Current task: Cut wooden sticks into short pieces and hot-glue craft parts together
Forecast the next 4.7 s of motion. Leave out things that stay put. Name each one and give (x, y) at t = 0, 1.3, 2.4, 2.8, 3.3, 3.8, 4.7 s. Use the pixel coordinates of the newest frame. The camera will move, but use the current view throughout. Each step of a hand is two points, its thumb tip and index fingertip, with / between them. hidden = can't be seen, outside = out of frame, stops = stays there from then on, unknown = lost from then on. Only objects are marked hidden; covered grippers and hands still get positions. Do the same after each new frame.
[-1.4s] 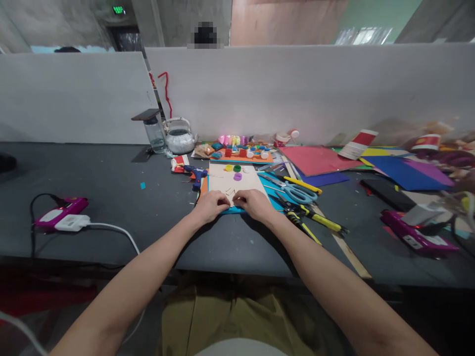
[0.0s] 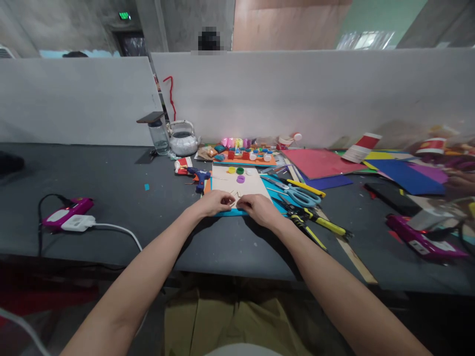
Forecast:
short wooden stick piece: (229, 207) (229, 207) (230, 205) (231, 204) (230, 203) (231, 202) (233, 197)
left hand: (230, 208)/(235, 204) (226, 194)/(222, 199) (234, 207)/(227, 206) (232, 207)/(229, 205) (231, 208)/(232, 203) (231, 207)/(231, 203) (235, 203)/(234, 197)

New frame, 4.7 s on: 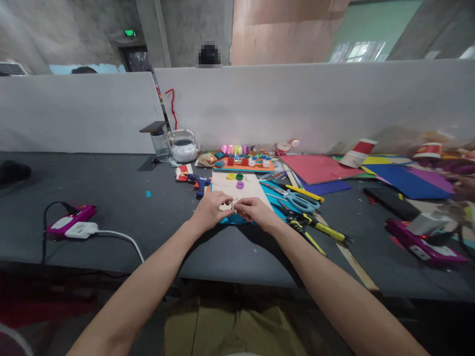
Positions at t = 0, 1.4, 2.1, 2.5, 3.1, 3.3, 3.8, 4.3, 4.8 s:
blue hot glue gun: (202, 182) (202, 182) (200, 181) (204, 178) (216, 168) (235, 169) (244, 182) (243, 184) (241, 187)
short wooden stick piece: (232, 203) (215, 191) (187, 181) (193, 183) (201, 184) (207, 185) (212, 190) stops
left hand: (234, 209)/(233, 203) (216, 194)/(213, 188) (189, 179)/(187, 179) (194, 182)/(192, 182) (201, 185)/(199, 182) (208, 188)/(206, 183) (213, 195)/(214, 187) stops
right hand: (234, 206)/(237, 212) (234, 198)/(243, 205) (199, 185)/(203, 184) (203, 180)/(208, 180) (213, 177)/(215, 179) (228, 180)/(234, 183) (239, 196)/(242, 197) (243, 193)/(242, 196) (245, 187)/(239, 199)

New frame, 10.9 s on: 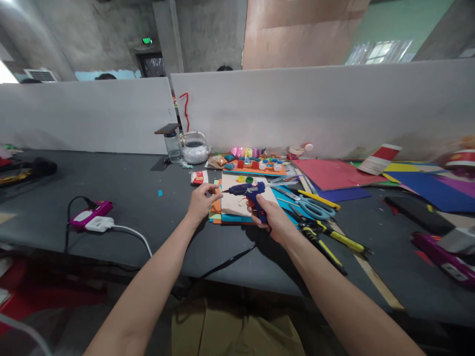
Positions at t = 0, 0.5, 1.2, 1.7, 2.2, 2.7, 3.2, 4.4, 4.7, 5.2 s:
blue hot glue gun: (251, 191) (251, 191) (252, 189) (214, 182) stops
short wooden stick piece: (221, 192) (220, 190) (213, 185) (192, 176) (212, 183) (224, 194) (238, 211) stops
left hand: (222, 194)/(219, 189) (221, 192)/(218, 189) (215, 186)/(212, 183) (194, 176)/(190, 173) (213, 185)/(211, 180) (226, 199)/(227, 193) (237, 214)/(238, 210) stops
right hand: (255, 193)/(250, 206) (255, 194)/(249, 206) (256, 189)/(249, 199) (207, 174)/(206, 176) (231, 181)/(233, 182) (237, 197)/(241, 195) (242, 214)/(243, 212) stops

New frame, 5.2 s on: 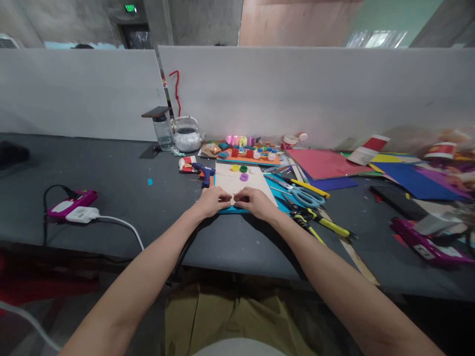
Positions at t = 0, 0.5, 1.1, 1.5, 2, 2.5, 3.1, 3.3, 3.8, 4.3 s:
left hand: (230, 203)/(232, 202) (225, 200)/(231, 192) (227, 199)/(231, 194) (227, 199)/(231, 194) (226, 188)/(228, 191) (226, 199)/(228, 201) (226, 192)/(221, 201) (228, 196)/(230, 194) (235, 192)/(234, 196) (221, 189)/(218, 193)
right hand: (235, 203)/(234, 202) (231, 203)/(231, 200) (230, 201)/(235, 201) (229, 201)/(235, 202) (232, 196)/(233, 193) (243, 187)/(245, 186) (265, 173)/(265, 172) (258, 178)/(256, 177) (242, 192)/(241, 188) (279, 167)/(273, 169)

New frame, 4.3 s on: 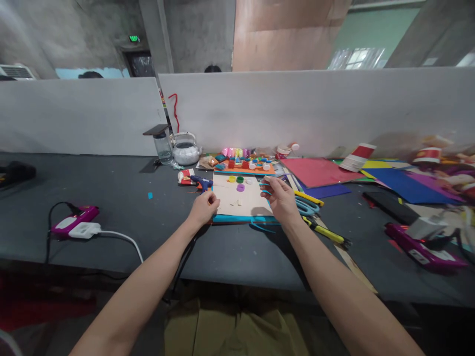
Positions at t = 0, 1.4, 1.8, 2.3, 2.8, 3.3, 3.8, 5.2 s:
left hand: (218, 200)/(215, 204) (223, 185)/(216, 176) (246, 193)/(248, 193) (214, 182)/(213, 194) (242, 193)/(241, 200) (238, 197)/(235, 203) (243, 201)/(239, 204) (239, 216)/(240, 216)
right hand: (270, 178)/(265, 179) (258, 185)/(251, 189) (250, 192)/(246, 196) (253, 190)/(246, 194) (242, 200)/(242, 195) (238, 205)/(237, 195) (237, 205)/(235, 199) (240, 216)/(239, 216)

